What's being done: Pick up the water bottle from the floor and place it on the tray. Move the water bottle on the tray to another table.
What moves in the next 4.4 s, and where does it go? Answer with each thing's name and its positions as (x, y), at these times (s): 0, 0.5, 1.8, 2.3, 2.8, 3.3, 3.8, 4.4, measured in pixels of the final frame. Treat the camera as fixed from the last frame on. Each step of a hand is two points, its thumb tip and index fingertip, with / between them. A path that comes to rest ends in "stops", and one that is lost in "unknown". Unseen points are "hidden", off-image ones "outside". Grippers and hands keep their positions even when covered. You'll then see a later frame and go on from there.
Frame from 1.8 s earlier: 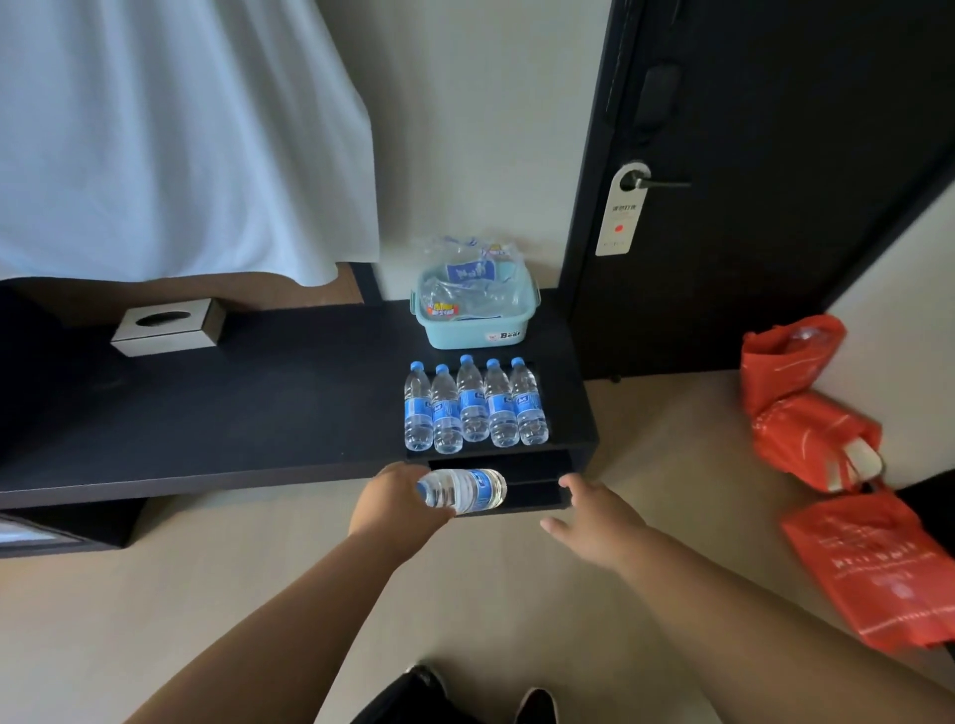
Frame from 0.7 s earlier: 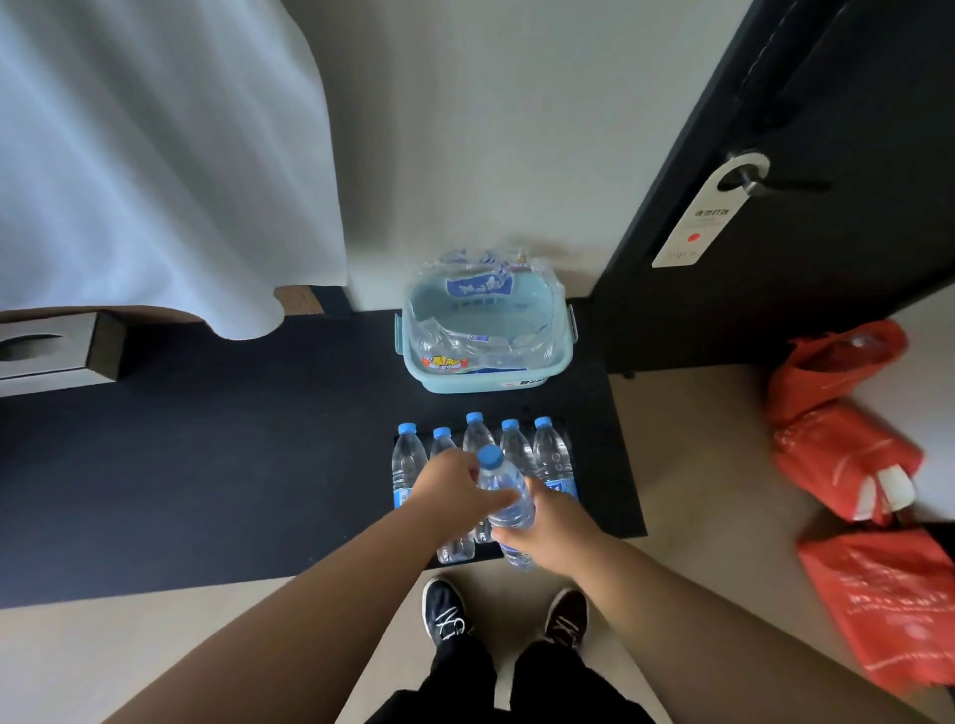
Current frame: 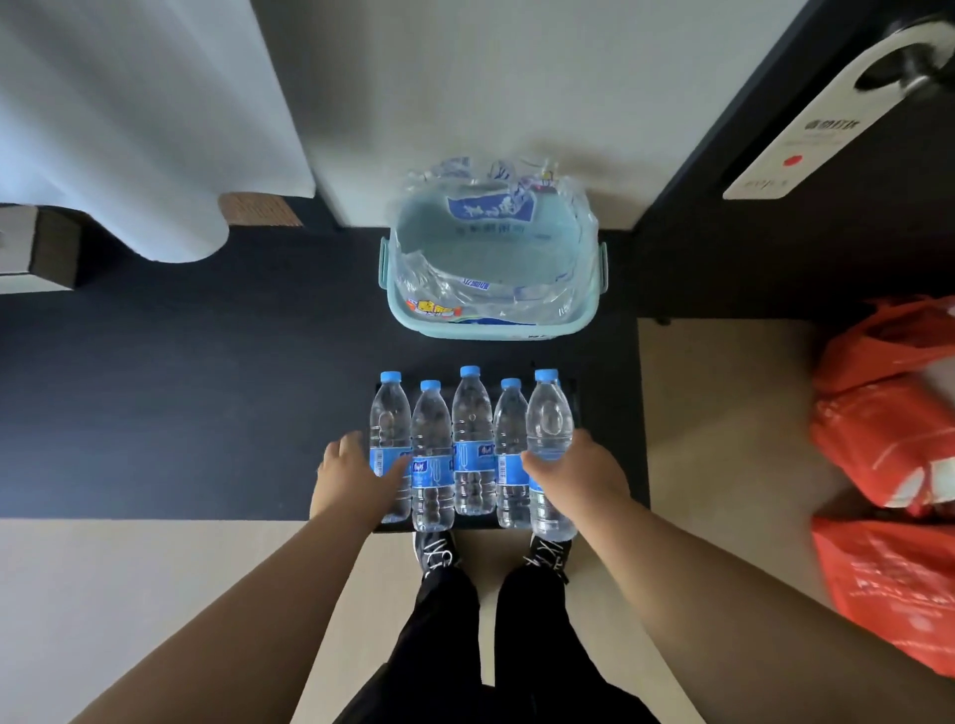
black tray: (473, 455) (473, 455) (483, 450) (476, 462) (444, 455) (404, 480) (276, 613) outside
water bottle with blue cap: (551, 454) (544, 448) (556, 450) (556, 461) (545, 449) (515, 455) (341, 560) outside
water bottle with blue cap: (391, 446) (391, 446) (395, 439) (374, 450) (305, 438) (244, 495) (114, 706) outside
water bottle with blue cap: (431, 457) (431, 457) (438, 454) (424, 467) (367, 461) (319, 510) (187, 695) outside
water bottle with blue cap: (473, 440) (473, 440) (480, 439) (471, 449) (429, 437) (381, 470) (228, 633) outside
water bottle with blue cap: (512, 454) (512, 454) (520, 453) (516, 466) (492, 456) (458, 473) (306, 603) outside
water bottle with blue cap: (558, 431) (558, 431) (581, 439) (587, 452) (588, 433) (567, 424) (414, 487) (74, 664)
left hand: (403, 454)/(368, 442) (409, 461)/(374, 460) (428, 437)/(380, 450) (412, 449)/(370, 455) (350, 439)/(300, 454) (285, 491)/(252, 510) outside outside
right hand: (527, 451)/(567, 444) (530, 436)/(577, 440) (577, 405)/(572, 453) (572, 421)/(573, 452) (550, 413)/(550, 422) (500, 423)/(509, 399) (278, 552)/(358, 480) outside

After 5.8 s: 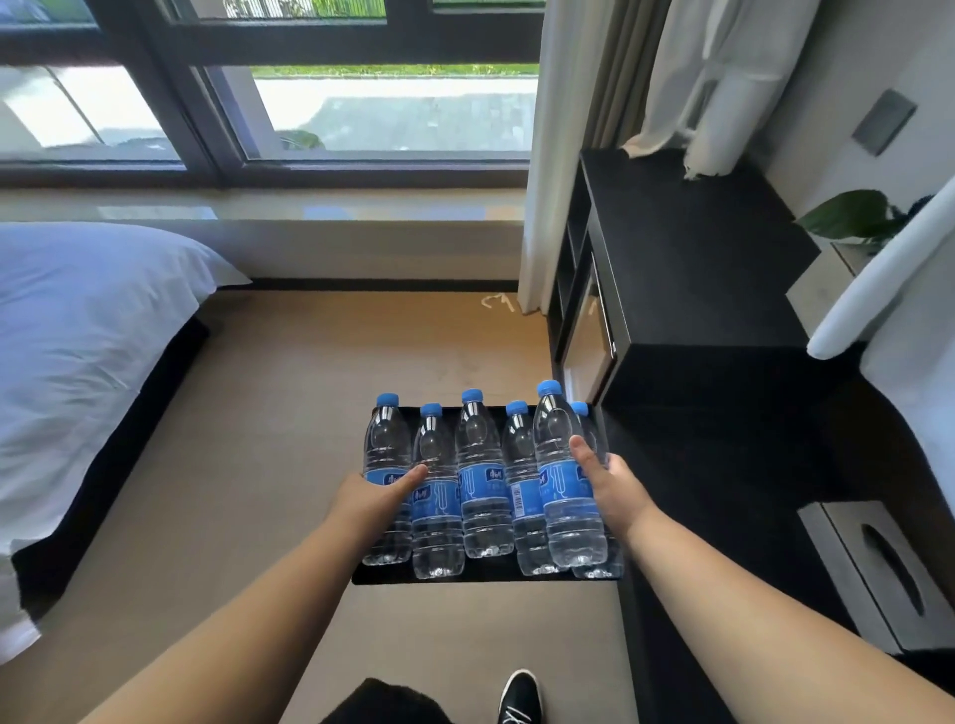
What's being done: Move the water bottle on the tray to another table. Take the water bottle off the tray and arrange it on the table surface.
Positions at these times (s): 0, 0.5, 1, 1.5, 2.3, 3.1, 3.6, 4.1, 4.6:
black tray: (483, 493) (478, 395) (453, 310) (464, 265) (564, 203) (646, 217) (649, 229) (643, 237) (645, 237)
water bottle with blue cap: (566, 475) (544, 364) (502, 276) (505, 228) (610, 173) (674, 207) (673, 222) (671, 232) (670, 232)
water bottle with blue cap: (386, 476) (395, 379) (386, 289) (404, 245) (520, 174) (639, 167) (647, 177) (641, 185) (640, 185)
water bottle with blue cap: (436, 493) (437, 393) (419, 304) (432, 259) (540, 191) (639, 191) (644, 202) (638, 210) (638, 210)
water bottle with blue cap: (482, 475) (476, 375) (451, 288) (461, 243) (569, 182) (658, 196) (660, 208) (655, 218) (655, 218)
water bottle with blue cap: (527, 490) (513, 384) (479, 297) (485, 250) (587, 191) (658, 213) (658, 225) (654, 235) (656, 235)
water bottle with blue cap: (594, 490) (572, 388) (530, 306) (529, 259) (623, 209) (672, 254) (666, 269) (664, 279) (661, 277)
left hand: (428, 467)/(411, 483) (430, 367)/(412, 387) (411, 273)/(390, 298) (427, 227)/(407, 248) (543, 163)/(526, 179) (649, 174)/(633, 183) (658, 183)/(641, 194) (650, 188)/(630, 196) (651, 182)/(637, 187)
right hand: (574, 431)/(576, 452) (546, 328)/(553, 361) (508, 244)/(523, 287) (514, 205)/(523, 245) (625, 148)/(627, 194) (697, 182)/(679, 214) (698, 200)/(673, 230) (695, 215)/(677, 254) (693, 214)/(687, 247)

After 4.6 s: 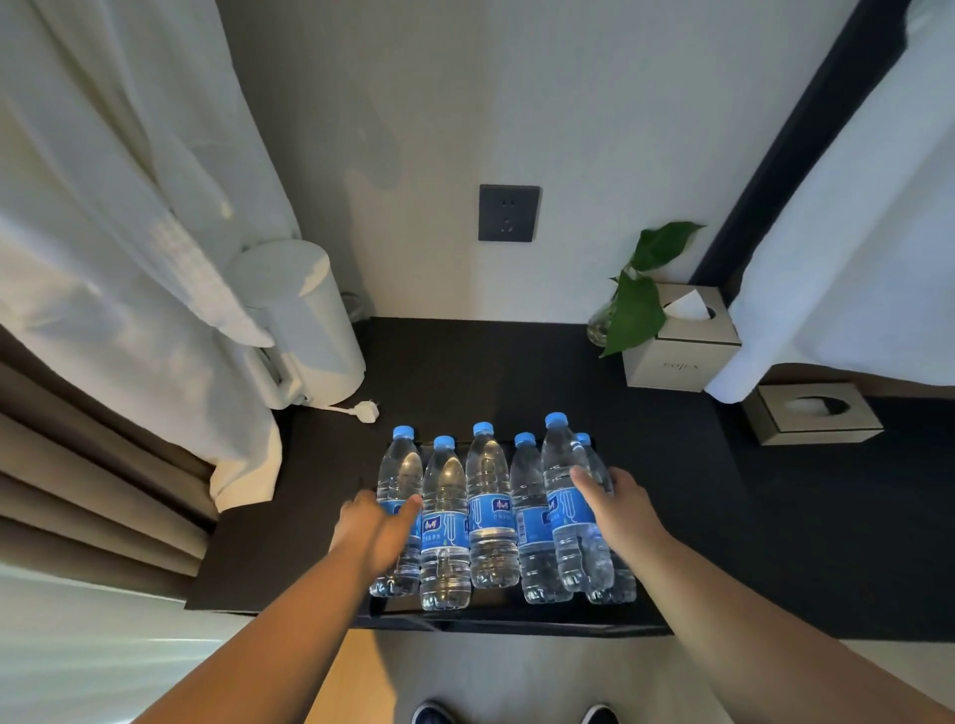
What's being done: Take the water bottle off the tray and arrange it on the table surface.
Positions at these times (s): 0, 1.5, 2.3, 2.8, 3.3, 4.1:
water bottle with blue cap: (573, 505) (575, 513) (492, 357) (464, 313) (470, 318) (470, 318)
water bottle with blue cap: (398, 509) (396, 511) (415, 351) (424, 308) (426, 312) (428, 303)
left hand: (416, 494)/(384, 511) (410, 424)/(398, 452) (419, 298)/(402, 314) (433, 279)/(419, 288) (432, 315)/(404, 303) (467, 436)/(439, 462)
right hand: (573, 468)/(590, 483) (545, 419)/(583, 419) (478, 303)/(502, 306) (458, 276)/(475, 278) (471, 319)/(490, 314) (470, 436)/(491, 438)

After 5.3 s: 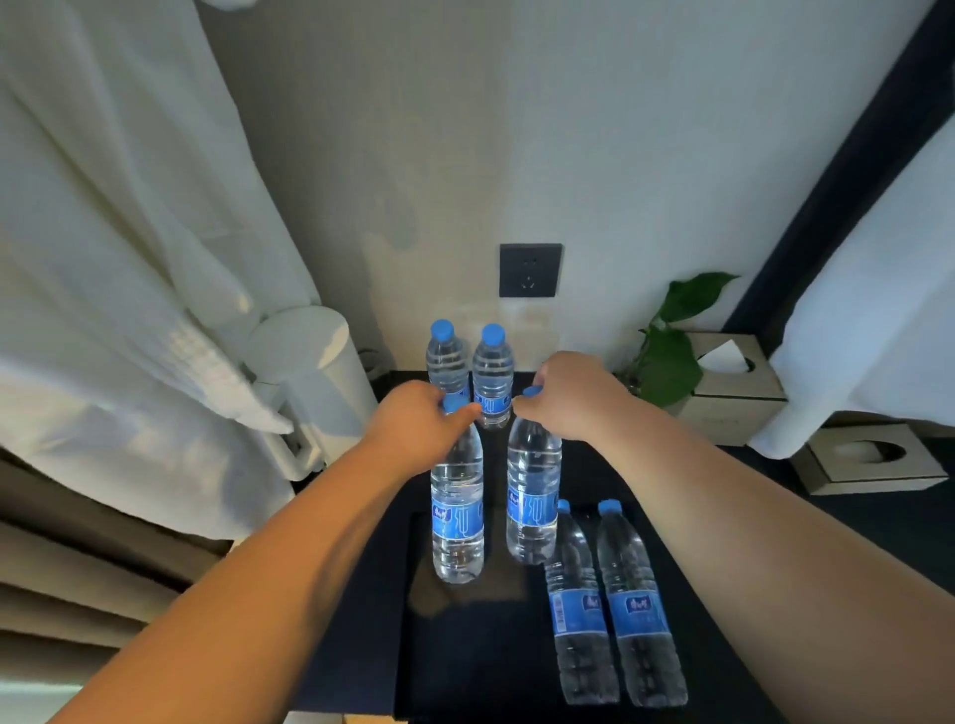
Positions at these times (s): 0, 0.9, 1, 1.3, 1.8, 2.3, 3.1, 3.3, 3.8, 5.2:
water bottle with blue cap: (457, 496) (442, 405) stops
water bottle with blue cap: (533, 481) (533, 382) stops
water bottle with blue cap: (576, 603) (576, 603) (576, 603) (576, 603) (576, 603) (567, 602) (540, 567) (520, 522) (496, 430) (489, 423)
water bottle with blue cap: (634, 603) (634, 603) (634, 603) (634, 603) (634, 603) (622, 602) (593, 554) (576, 503) (544, 432) (535, 426)
left hand: (475, 403)/(445, 432) (445, 371)/(425, 382) (446, 370)/(425, 380) (450, 382)/(430, 376) (505, 467)/(483, 495) (570, 501)/(546, 534) (545, 467)/(527, 491) (526, 431)/(504, 453) (504, 384)/(487, 397) (450, 338)/(443, 326)
right hand: (515, 401)/(543, 404) (538, 342)/(551, 345) (539, 341)/(551, 344) (540, 361)/(561, 350) (583, 480)/(608, 482) (572, 509)/(611, 518) (558, 457)/(593, 470) (547, 421)/(578, 434) (527, 371)/(552, 372) (482, 339)/(493, 332)

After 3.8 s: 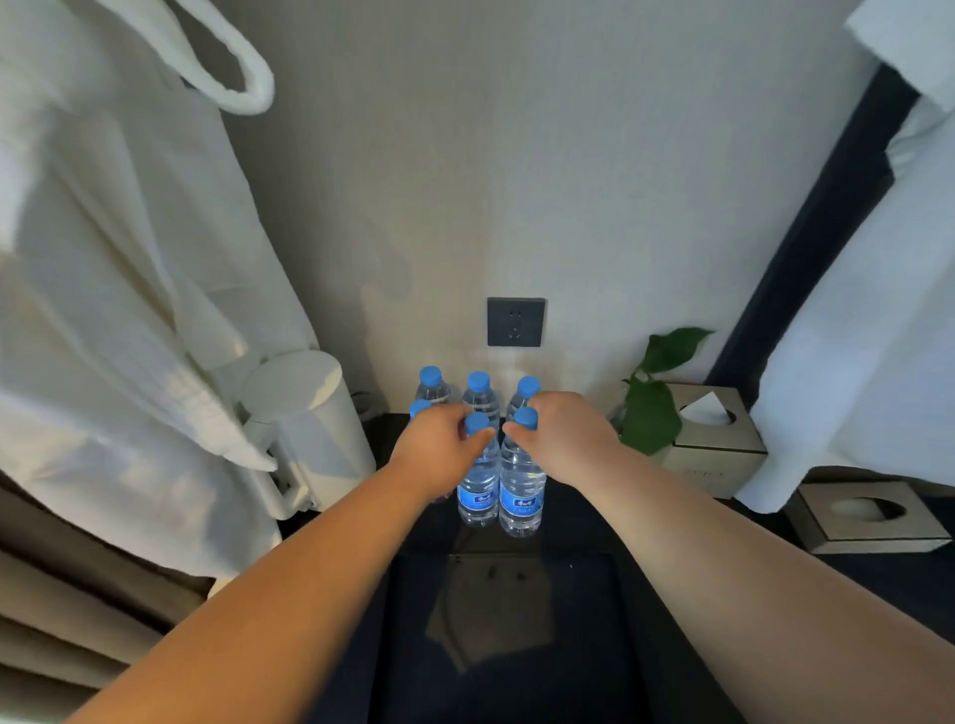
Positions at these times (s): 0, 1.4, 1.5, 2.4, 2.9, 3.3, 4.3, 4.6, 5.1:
water bottle with blue cap: (434, 394) (437, 400) (437, 397) (436, 377) (435, 375) (435, 370) (428, 363) (427, 361) (424, 357)
left hand: (485, 430)/(468, 442) (438, 384)/(432, 373) (437, 382)/(428, 377) (439, 368)/(441, 354) stops
right hand: (506, 418)/(531, 419) (468, 386)/(479, 379) (467, 381)/(478, 376) (474, 365)/(482, 359) (470, 363)/(482, 354) (471, 363)/(482, 355) (465, 363)/(486, 358) (470, 360)/(476, 346) (469, 361)/(481, 350)

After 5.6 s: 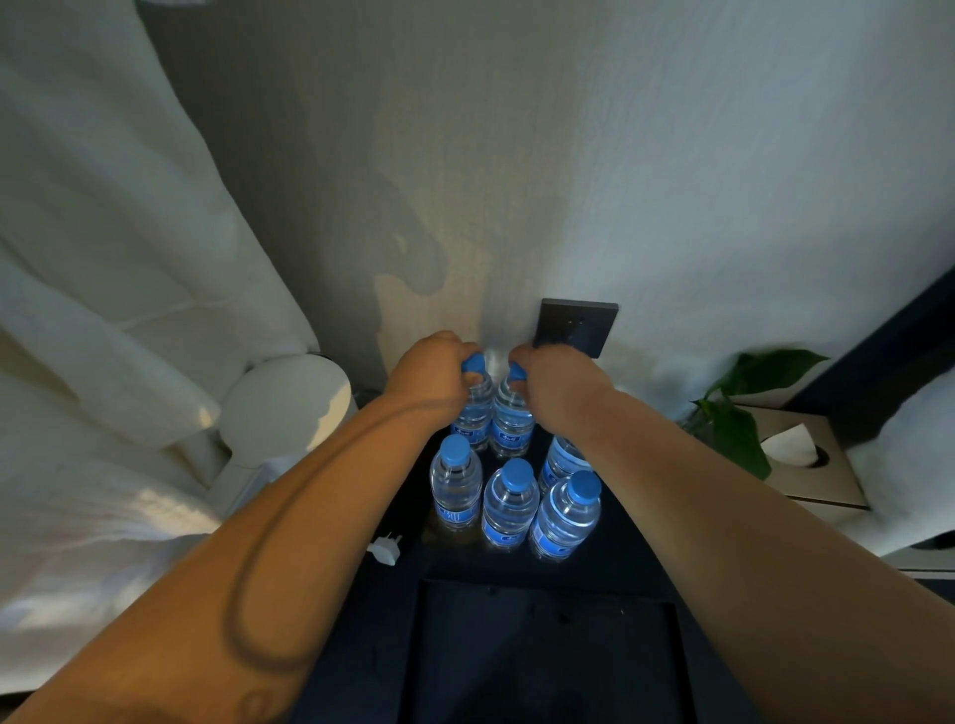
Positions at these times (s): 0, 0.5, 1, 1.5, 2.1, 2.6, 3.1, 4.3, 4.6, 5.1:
water bottle with blue cap: (473, 406) (472, 407) (476, 430) stops
water bottle with blue cap: (563, 458) (563, 458) (572, 452) (572, 431) (573, 420) (566, 420) (564, 420) (571, 415) stops
water bottle with blue cap: (509, 505) (509, 505) (509, 505) (509, 505) (509, 505) (509, 505) (509, 505) (509, 505) (508, 505) (504, 481)
left hand: (475, 374)/(477, 354) (474, 376)/(475, 360) (481, 391)/(460, 389) (508, 387)/(519, 355) (511, 398)/(521, 356) (507, 395)/(520, 356) (507, 395)/(519, 354) (476, 412)/(468, 416) (462, 465)/(470, 426) (465, 441)/(448, 431)
right hand: (524, 379)/(522, 369) (523, 381)/(519, 357) (556, 415)/(585, 393) (572, 390)/(582, 386) (563, 379)/(588, 365) (564, 377)/(580, 358) (565, 381)/(580, 366) (530, 411)/(548, 426) (493, 479)/(520, 452) (502, 446)/(510, 425)

